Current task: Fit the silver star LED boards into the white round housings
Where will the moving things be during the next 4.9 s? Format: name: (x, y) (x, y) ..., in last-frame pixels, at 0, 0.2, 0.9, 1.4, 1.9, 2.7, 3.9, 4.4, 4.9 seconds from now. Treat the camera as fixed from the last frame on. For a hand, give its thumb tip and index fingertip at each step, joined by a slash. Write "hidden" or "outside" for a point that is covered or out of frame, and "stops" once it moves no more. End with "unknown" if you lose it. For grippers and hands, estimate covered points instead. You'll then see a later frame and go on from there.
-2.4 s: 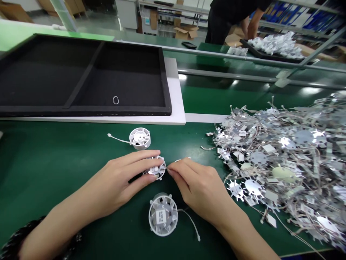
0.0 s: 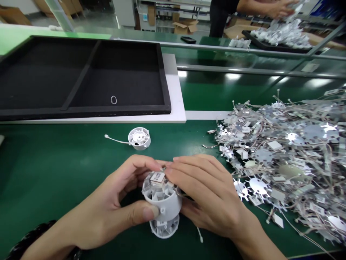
medium white round housing with LED board: (162, 195) (160, 193) (155, 181) (149, 166) (151, 165) (155, 171) (153, 168) (152, 168) (159, 198)
left hand: (156, 206)/(163, 172) (164, 215)/(168, 180) (154, 186)/(161, 168) (145, 166)/(158, 161) (145, 165)/(161, 161) (152, 168)/(163, 159) (148, 165)/(161, 154) (149, 166)/(162, 155) (157, 195)/(169, 168)
right hand: (175, 184)/(165, 180) (172, 183)/(164, 175) (177, 187)/(172, 189) (179, 173)/(175, 185) (175, 169)/(169, 172) (183, 170)/(169, 172) (171, 165)/(164, 170) (172, 167)/(163, 173) (183, 178)/(171, 182)

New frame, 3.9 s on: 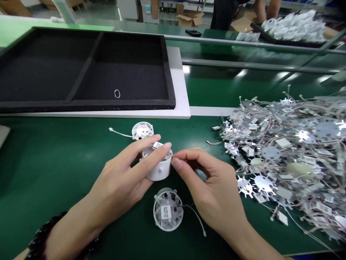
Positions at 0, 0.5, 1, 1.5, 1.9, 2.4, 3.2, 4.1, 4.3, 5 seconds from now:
medium white round housing with LED board: (158, 162) (157, 162) (165, 191) (162, 210) (163, 206) (159, 167) (160, 155) (158, 161) stops
left hand: (152, 159)/(166, 148) (153, 160)/(167, 149) (162, 189)/(175, 161) (158, 193)/(185, 162) (158, 199)/(181, 165) (154, 167)/(169, 150) (162, 175)/(168, 148) (163, 168)/(160, 149) (164, 171)/(162, 149) (158, 162)/(163, 158)
right hand: (176, 159)/(170, 164) (178, 161)/(168, 166) (189, 172)/(177, 175) (191, 194)/(178, 190) (191, 194)/(184, 191) (169, 192)/(182, 179) (178, 168)/(174, 177) (176, 161)/(170, 165) (177, 160)/(171, 164) (182, 164)/(171, 170)

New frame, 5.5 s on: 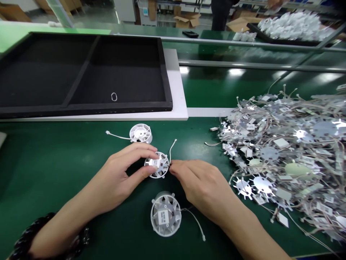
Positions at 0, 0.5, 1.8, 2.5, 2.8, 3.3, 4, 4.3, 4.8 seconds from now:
medium white round housing with LED board: (157, 165) (157, 165) (157, 164) (154, 172) stops
small white round housing: (141, 134) (141, 134) (141, 134) (139, 135) (136, 140) (137, 141) (148, 142) (140, 142) (140, 142)
silver star LED board: hidden hidden hidden hidden hidden (218, 87) (218, 87) (197, 94) hidden
left hand: (154, 164)/(158, 161) (155, 165)/(158, 161) (156, 176)/(157, 159) (145, 145)/(143, 121) (147, 147)/(146, 129) (144, 148)/(153, 139) (158, 154)/(162, 143) (151, 147)/(152, 126) (126, 130)/(116, 107)
right hand: (179, 167)/(170, 173) (177, 168)/(170, 173) (176, 168)/(175, 173) (145, 150)/(149, 136) (148, 130)/(149, 137) (163, 134)/(163, 139) (219, 94)/(216, 98) (196, 89)/(200, 89) (123, 88)/(124, 92)

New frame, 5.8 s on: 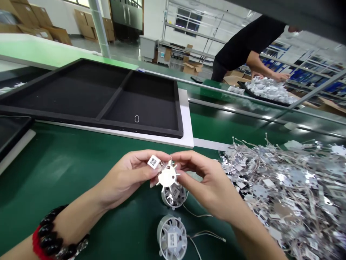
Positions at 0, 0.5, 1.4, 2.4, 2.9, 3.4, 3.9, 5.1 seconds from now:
silver star LED board: (168, 176) (175, 174) (160, 181) (161, 165) (163, 174) (165, 169) (164, 162) (166, 171)
left hand: (167, 167)/(169, 159) (173, 167)/(174, 159) (171, 164)/(163, 174) (163, 157)/(160, 165) (170, 165)/(159, 173) (171, 166)/(158, 174) (163, 162)/(162, 156) (165, 168)/(163, 166)
right hand: (172, 171)/(163, 164) (178, 169)/(169, 173) (163, 176)/(165, 190) (168, 171)/(159, 168) (156, 189)/(154, 160) (156, 179)/(160, 163) (177, 169)/(173, 169) (170, 166)/(170, 186)

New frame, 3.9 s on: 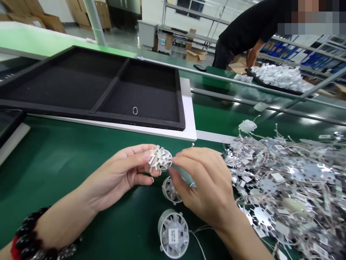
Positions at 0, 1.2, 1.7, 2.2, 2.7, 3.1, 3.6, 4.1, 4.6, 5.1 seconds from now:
small white round housing: (168, 158) (168, 158) (168, 158) (168, 158) (168, 158) (168, 158) (168, 158) (168, 158) (165, 165) (165, 166)
silver star LED board: (159, 159) (161, 168) (163, 171) (161, 171) (161, 164) (163, 166) (165, 168) (177, 153) (169, 160) (166, 165)
left hand: (160, 157)/(161, 150) (163, 164)/(162, 161) (169, 165)/(163, 161) (167, 169)/(170, 163) (168, 164)/(165, 153) (169, 166)/(164, 163) (169, 171)/(161, 165) (159, 159)/(153, 148) (166, 174)/(166, 147) (166, 175)/(168, 156)
right hand: (177, 164)/(173, 164) (169, 161)/(170, 183) (169, 161)/(170, 186) (171, 164)/(178, 186) (166, 173)/(161, 176) (164, 174)/(158, 160) (166, 167)/(162, 165) (185, 155)/(182, 166) (175, 158)/(179, 171) (172, 161)/(179, 171)

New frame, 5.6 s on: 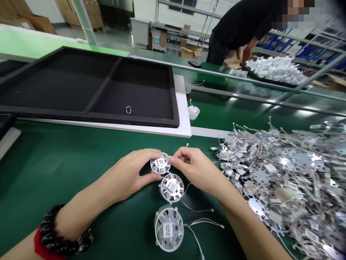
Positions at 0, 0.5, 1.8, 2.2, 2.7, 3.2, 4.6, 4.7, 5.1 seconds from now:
small white round housing: (160, 164) (158, 164) (125, 149) (122, 146) stops
silver star LED board: (161, 162) (157, 163) (126, 146) (125, 145) (124, 144) stops
small white round housing: (193, 112) (193, 112) (193, 111) (198, 107) (171, 156) (173, 152) (175, 152) stops
left hand: (163, 175)/(162, 159) (164, 173)/(164, 152) (125, 151)/(132, 137) (125, 156)/(136, 147) (143, 164)/(154, 161) (180, 157)/(182, 143) (188, 161)/(178, 141) (188, 161)/(178, 141) (191, 160)/(180, 142)
right hand: (168, 158)/(175, 167) (172, 157)/(168, 162) (192, 114)/(193, 104) (192, 114)/(194, 104) (195, 153)/(168, 141) (187, 156)/(179, 157) (220, 145)/(224, 146) (220, 146)/(222, 150) (221, 146)/(221, 149)

